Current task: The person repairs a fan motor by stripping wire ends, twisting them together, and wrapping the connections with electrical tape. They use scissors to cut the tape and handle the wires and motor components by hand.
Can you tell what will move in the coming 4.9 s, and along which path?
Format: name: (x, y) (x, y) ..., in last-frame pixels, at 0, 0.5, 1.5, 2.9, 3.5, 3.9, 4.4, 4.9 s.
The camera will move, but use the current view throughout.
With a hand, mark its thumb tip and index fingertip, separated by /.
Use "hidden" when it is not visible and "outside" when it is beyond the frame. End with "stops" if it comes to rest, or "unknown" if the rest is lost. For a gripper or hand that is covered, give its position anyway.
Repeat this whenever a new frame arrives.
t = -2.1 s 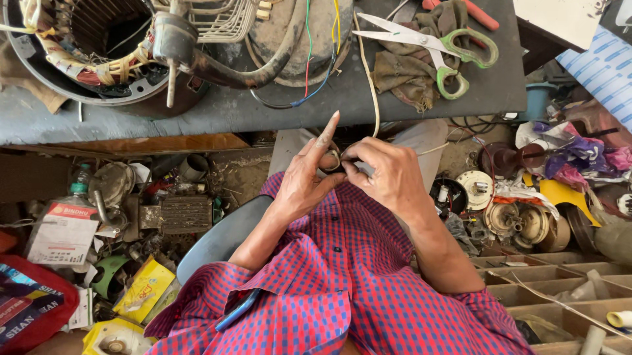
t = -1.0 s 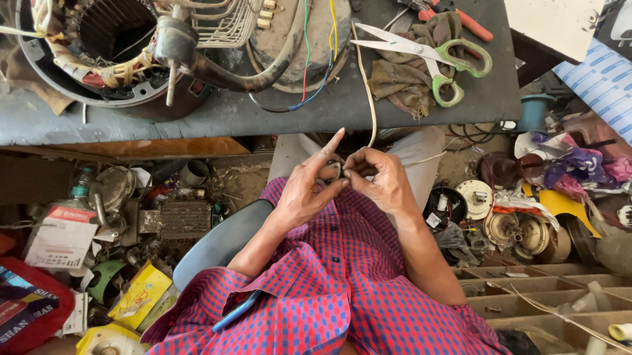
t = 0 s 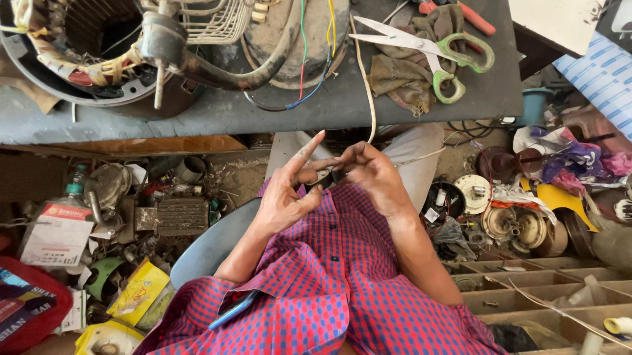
roll of black electrical tape: (324, 177) (311, 171) (308, 191) hidden hidden hidden hidden outside
strip of black tape: (338, 175) hidden hidden hidden hidden hidden hidden (339, 154)
left hand: (313, 192)/(319, 129) (325, 187)/(323, 147) (318, 207)/(323, 145) (327, 221)/(348, 161) (321, 191)/(313, 113) (363, 164)/(337, 87) (310, 146)/(311, 114) (336, 166)/(332, 114)
right hand: (348, 173)/(345, 157) (328, 187)/(329, 176) (325, 201)/(324, 191) (335, 214)/(337, 201) (408, 197)/(408, 189) (350, 171)/(344, 167) (397, 46)/(403, 32) (338, 161)/(342, 137)

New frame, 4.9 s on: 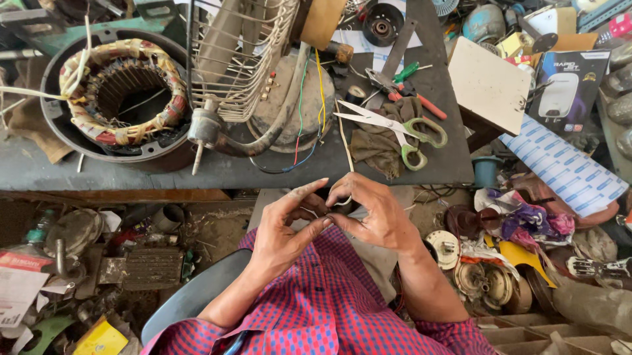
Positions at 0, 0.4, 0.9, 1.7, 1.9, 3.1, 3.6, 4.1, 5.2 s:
strip of black tape: (331, 213) (330, 222) (357, 178) (303, 144) (305, 145) (316, 145) (305, 135) (311, 129) (311, 143)
bunch of coloured fan wires: (299, 137) (299, 137) (299, 137) (305, 139) (307, 140) (317, 139) (315, 130) (316, 127) (312, 137)
left hand: (328, 223)/(326, 181) (325, 224)/(325, 176) (311, 183)/(303, 138) (300, 156)/(272, 104) (300, 154)/(267, 102) (306, 149)/(277, 109) (310, 147)/(293, 120) (303, 140)/(287, 106) (303, 143)/(279, 109)
right hand: (330, 219)/(334, 200) (329, 232)/(338, 213) (363, 180)/(355, 171) (309, 141)/(317, 120) (308, 141)/(317, 120) (320, 141)/(325, 112) (312, 129)/(324, 115) (330, 129)/(329, 112) (311, 146)/(318, 114)

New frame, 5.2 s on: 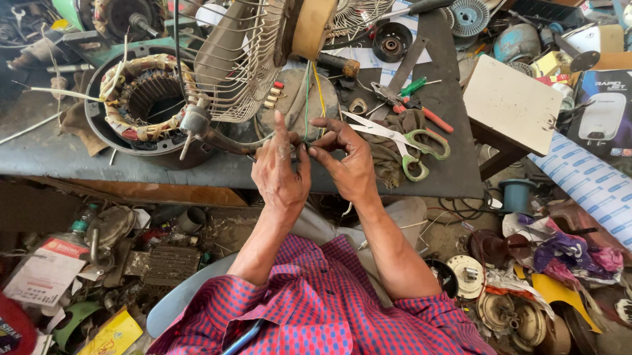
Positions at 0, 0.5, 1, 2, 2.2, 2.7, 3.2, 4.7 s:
left hand: (300, 147)/(273, 112) (300, 146)/(272, 116) (302, 147)/(269, 113) (301, 145)/(285, 122) (300, 145)/(277, 116) (297, 146)/(274, 110) (303, 146)/(272, 108) (306, 149)/(275, 118)
right hand: (308, 151)/(316, 121) (310, 147)/(320, 112) (323, 141)/(326, 113) (314, 133)/(321, 120) (322, 137)/(326, 118) (306, 144)/(309, 106) (310, 149)/(315, 118) (318, 146)/(327, 122)

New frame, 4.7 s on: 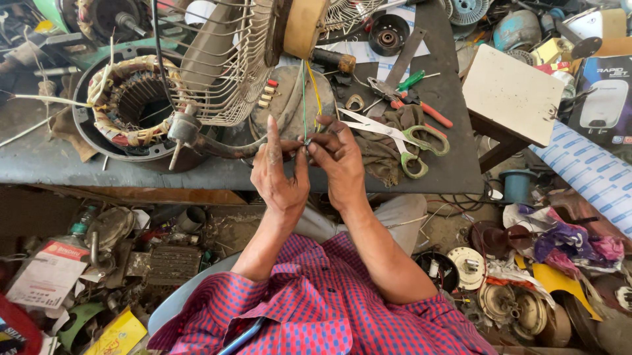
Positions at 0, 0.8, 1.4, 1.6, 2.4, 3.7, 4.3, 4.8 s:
left hand: (301, 149)/(267, 118) (294, 145)/(280, 122) (293, 143)/(268, 113) (293, 144)/(264, 112) (297, 146)/(276, 124) (295, 144)/(273, 115) (291, 148)/(255, 109) (292, 149)/(256, 110)
right hand: (313, 145)/(321, 120) (318, 136)/(324, 117) (302, 142)/(307, 109) (302, 144)/(313, 115) (307, 141)/(313, 119) (314, 134)/(317, 113) (304, 132)/(298, 128) (312, 139)/(298, 131)

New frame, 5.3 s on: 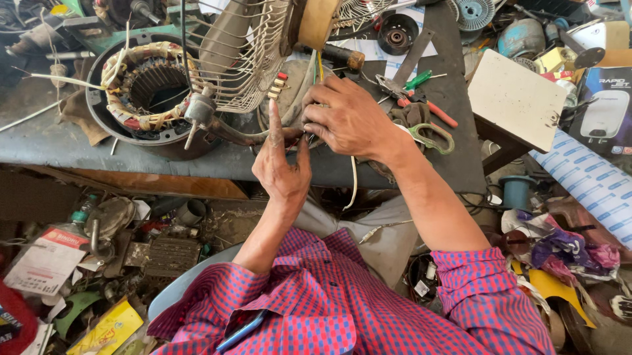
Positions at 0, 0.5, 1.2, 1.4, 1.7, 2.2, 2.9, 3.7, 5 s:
left hand: (304, 138)/(268, 103) (300, 141)/(264, 105) (296, 161)/(281, 126) (290, 162)/(287, 132) (287, 157)/(285, 128) (292, 154)/(277, 122) (290, 155)/(283, 120) (291, 159)/(293, 130) (288, 166)/(287, 151)
right hand: (307, 132)/(312, 119) (302, 123)/(302, 113) (320, 134)/(304, 125) (322, 133)/(309, 125) (317, 130)/(316, 126) (321, 151)/(310, 136) (317, 134)/(309, 129) (321, 86)/(297, 79) (304, 156)/(292, 148)

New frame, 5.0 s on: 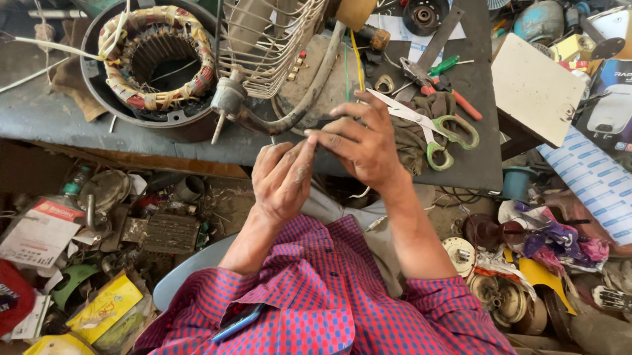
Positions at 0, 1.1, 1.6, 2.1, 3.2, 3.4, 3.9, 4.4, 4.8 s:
roll of black electrical tape: (384, 85) (384, 85) (384, 85) (384, 85) (359, 185) (348, 195) (340, 194) stops
left hand: (306, 152)/(310, 137) (303, 155)/(316, 122) (307, 152)/(315, 121) (303, 151)/(314, 121) (352, 218)/(336, 166) (349, 218)/(339, 166) (342, 212)/(335, 168) (342, 210)/(333, 164) (342, 208)/(328, 160)
right hand: (323, 141)/(312, 133) (333, 121)/(314, 110) (334, 121)/(316, 110) (395, 80)/(398, 62) (368, 189)/(379, 190) (358, 193)/(365, 194) (356, 199)/(359, 195) (355, 198)/(354, 191) (353, 190)/(352, 187)

